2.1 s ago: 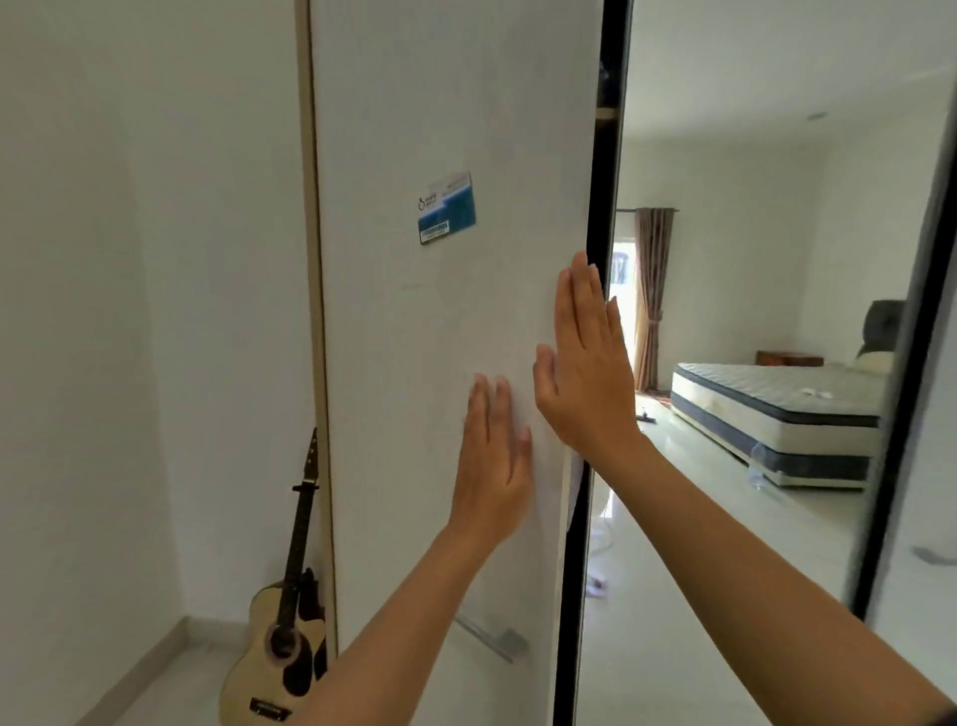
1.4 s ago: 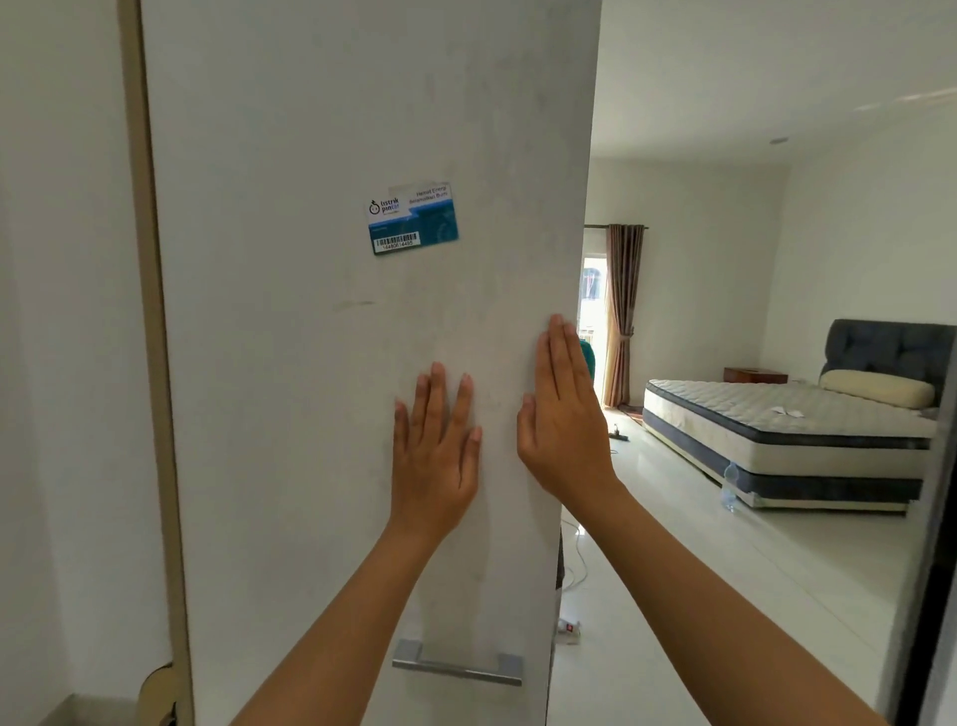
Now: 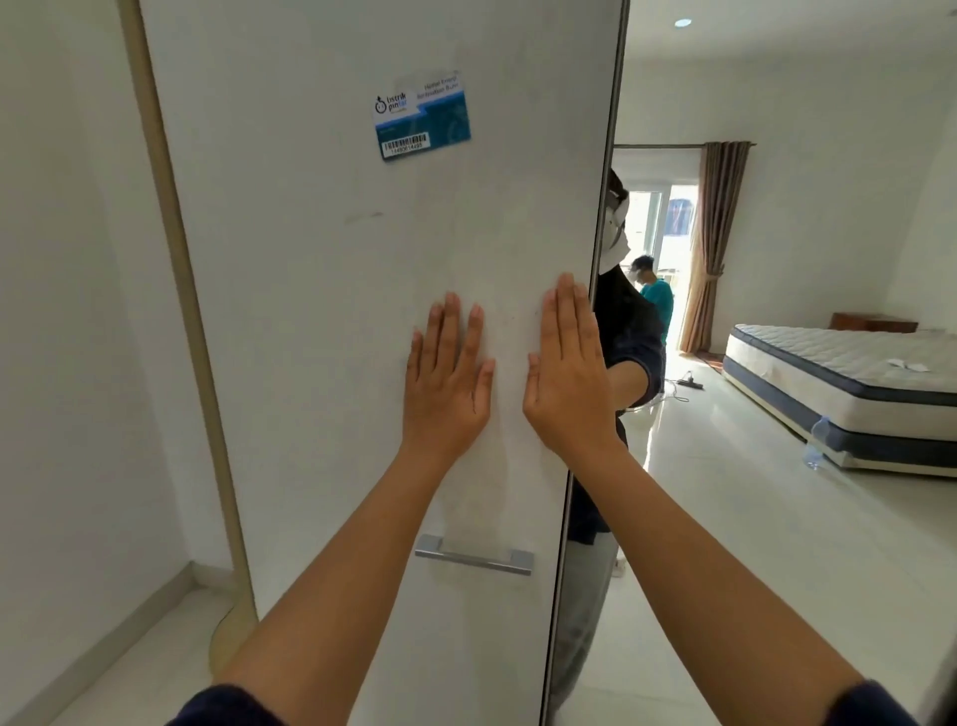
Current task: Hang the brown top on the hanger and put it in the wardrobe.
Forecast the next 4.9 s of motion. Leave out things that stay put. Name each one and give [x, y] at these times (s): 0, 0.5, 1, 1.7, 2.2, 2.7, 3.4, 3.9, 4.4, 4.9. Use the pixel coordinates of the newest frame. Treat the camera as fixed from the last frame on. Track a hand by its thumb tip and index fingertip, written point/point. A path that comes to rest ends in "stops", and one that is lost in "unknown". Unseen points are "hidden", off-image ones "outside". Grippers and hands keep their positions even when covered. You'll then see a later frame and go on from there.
white wardrobe door with blue sticker: [396, 344] outside stops
left hand: [485, 360]/[467, 307] [572, 491]/[550, 429] outside/[948, 648] outside outside outside unknown
right hand: [542, 351]/[559, 291] [678, 529]/[681, 443] outside outside outside outside unknown

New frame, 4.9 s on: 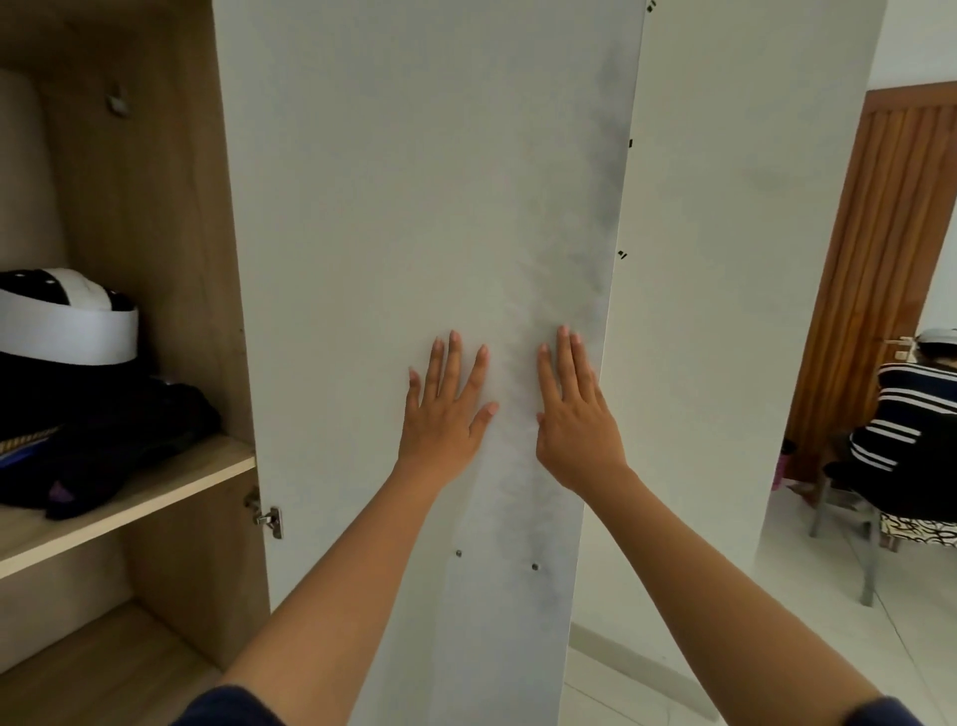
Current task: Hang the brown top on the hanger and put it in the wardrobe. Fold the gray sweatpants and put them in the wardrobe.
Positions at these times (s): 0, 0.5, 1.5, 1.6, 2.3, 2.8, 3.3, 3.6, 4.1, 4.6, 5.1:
left hand: [492, 399]/[473, 346] [400, 470]/[385, 412] unknown
right hand: [549, 418]/[552, 347] [491, 476]/[483, 396] unknown

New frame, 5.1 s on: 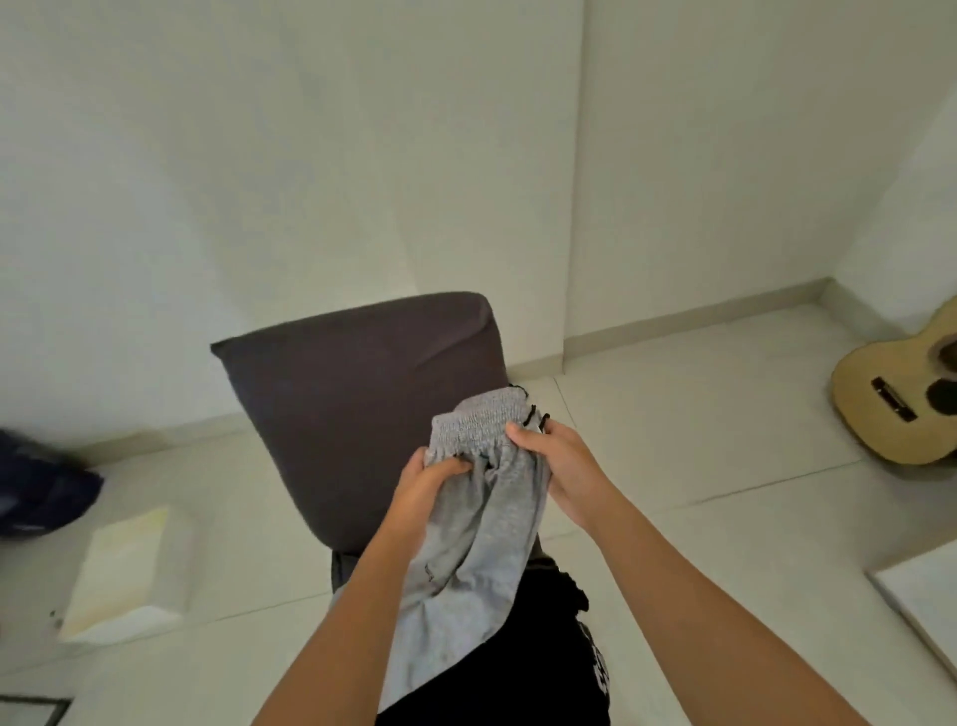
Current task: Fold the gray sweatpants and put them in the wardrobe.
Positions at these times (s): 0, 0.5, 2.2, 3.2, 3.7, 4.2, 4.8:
gray sweatpants: [464, 546] [70, 537] outside hidden hidden hidden hidden
left hand: [469, 474]/[458, 464] outside unknown
right hand: [502, 429]/[500, 424] outside outside unknown

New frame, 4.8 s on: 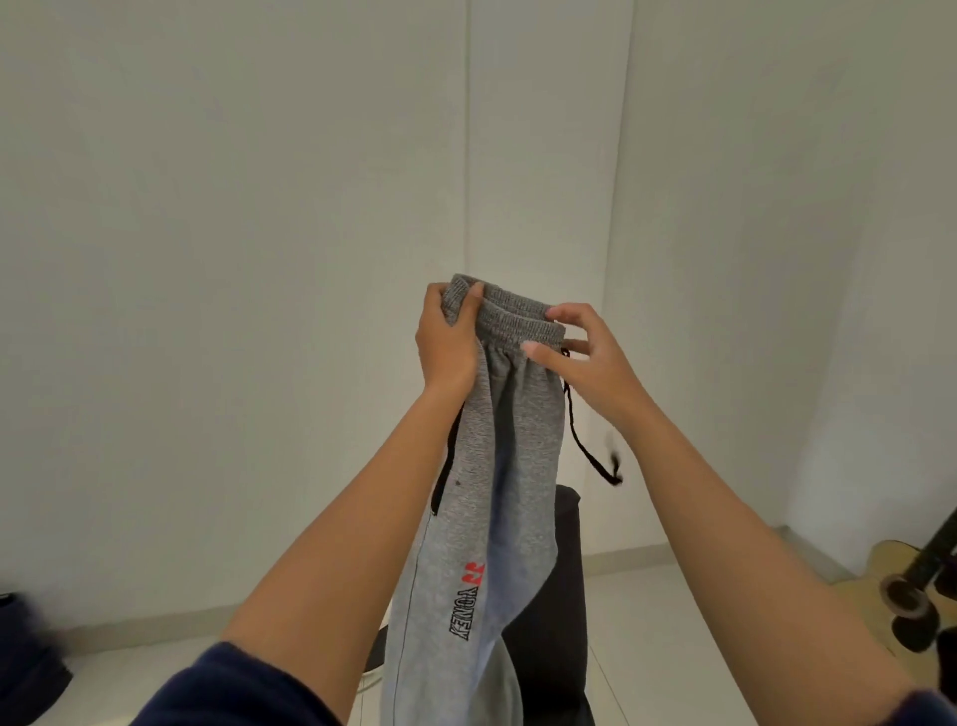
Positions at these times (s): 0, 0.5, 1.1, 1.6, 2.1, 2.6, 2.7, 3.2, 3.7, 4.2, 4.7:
gray sweatpants: [486, 509] [505, 503] [520, 468] [566, 427] [569, 433] [568, 462] [566, 469] [532, 476] [516, 411] [555, 486] [545, 489]
left hand: [477, 280]/[470, 295] [505, 283]/[509, 282] [537, 270]/[529, 274] [544, 231]/[537, 242] [527, 200]/[516, 260] [492, 261]/[507, 283] [513, 252]/[532, 289] [524, 291]/[520, 288] [509, 311]/[513, 295] [476, 355]/[496, 363] [483, 328]/[508, 334]
right hand: [526, 344]/[541, 318] [540, 302]/[559, 277] [567, 291]/[590, 295] [611, 214]/[633, 203] [663, 243]/[654, 247] [667, 265]/[651, 270] [676, 271]/[658, 276] [536, 366]/[555, 330] [572, 297]/[567, 295] [622, 337]/[617, 330] [631, 383]/[607, 397]

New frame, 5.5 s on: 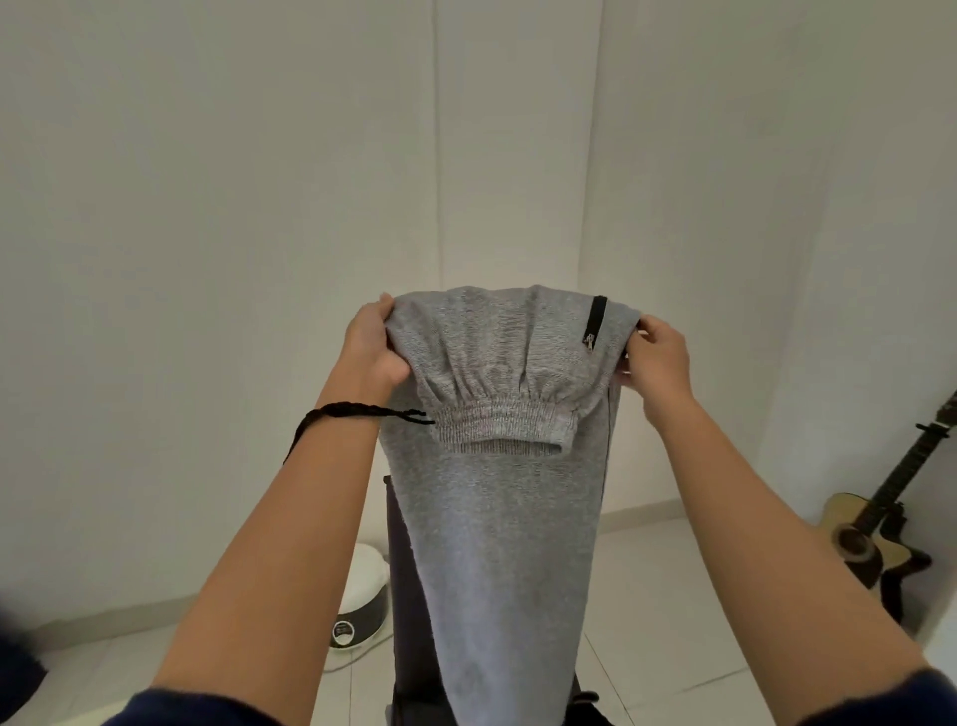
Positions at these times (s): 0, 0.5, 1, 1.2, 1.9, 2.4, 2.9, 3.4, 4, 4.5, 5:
gray sweatpants: [505, 472] [519, 506] [519, 511] [531, 544] [537, 545] [532, 556] [528, 581] [526, 575] [510, 574] [510, 549] outside
left hand: [394, 301]/[421, 306] [437, 394]/[456, 388] [406, 388]/[444, 399] [461, 456]/[476, 452] [433, 415]/[475, 428] [448, 443]/[472, 465] [451, 450]/[473, 469] [439, 442]/[434, 474] [420, 457]/[426, 483] [413, 462]/[423, 479] outside
right hand: [625, 331]/[609, 325] [598, 375]/[598, 389] [639, 409]/[601, 428] [603, 454]/[586, 462] [646, 424]/[605, 437] [633, 449]/[586, 460] [618, 452]/[590, 469] [614, 455]/[608, 460] [608, 457]/[603, 474] [595, 455]/[595, 471] outside

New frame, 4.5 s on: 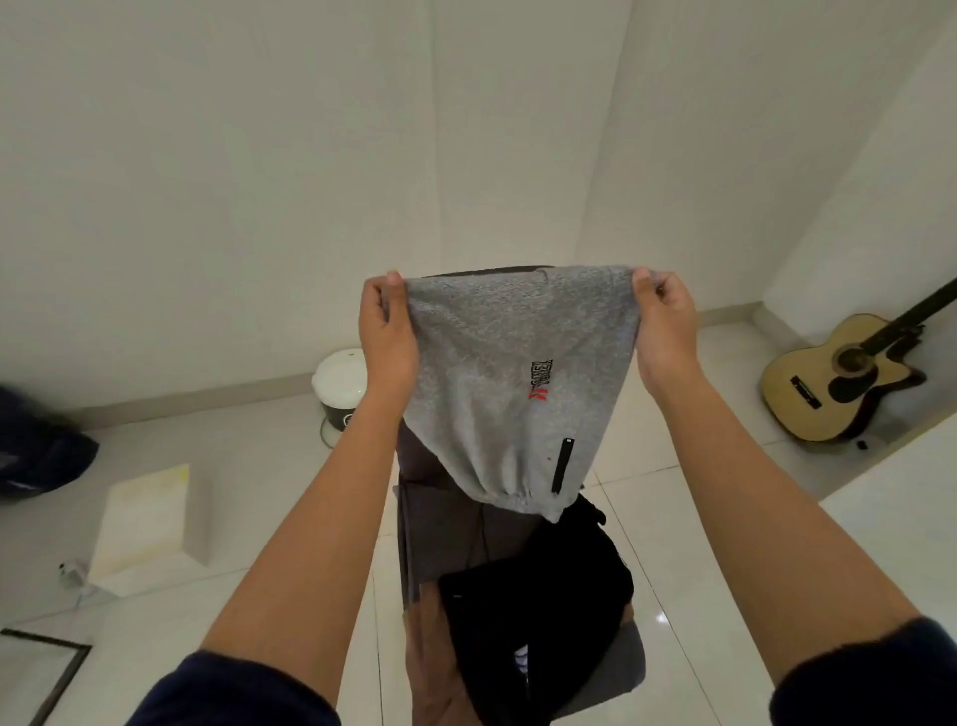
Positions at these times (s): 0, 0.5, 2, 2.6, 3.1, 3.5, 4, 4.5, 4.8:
gray sweatpants: [516, 382] [578, 613] [529, 582] [527, 582] [525, 583] [528, 578] [524, 566] [580, 472] [755, 437]
left hand: [392, 273]/[407, 296] [461, 571]/[474, 586] [476, 570]/[458, 551] [481, 640]/[490, 657] [436, 652]/[457, 652] [455, 581]/[469, 592] [478, 563]/[476, 570] [517, 456]/[525, 468] [674, 367]/[682, 388]
right hand: [637, 271]/[635, 291] [665, 560]/[675, 589] [559, 537]/[561, 518] [589, 603]/[596, 607] [601, 598]/[607, 614] [569, 560]/[587, 585] [555, 547]/[558, 547] [646, 485]/[633, 474] [853, 411]/[832, 419]

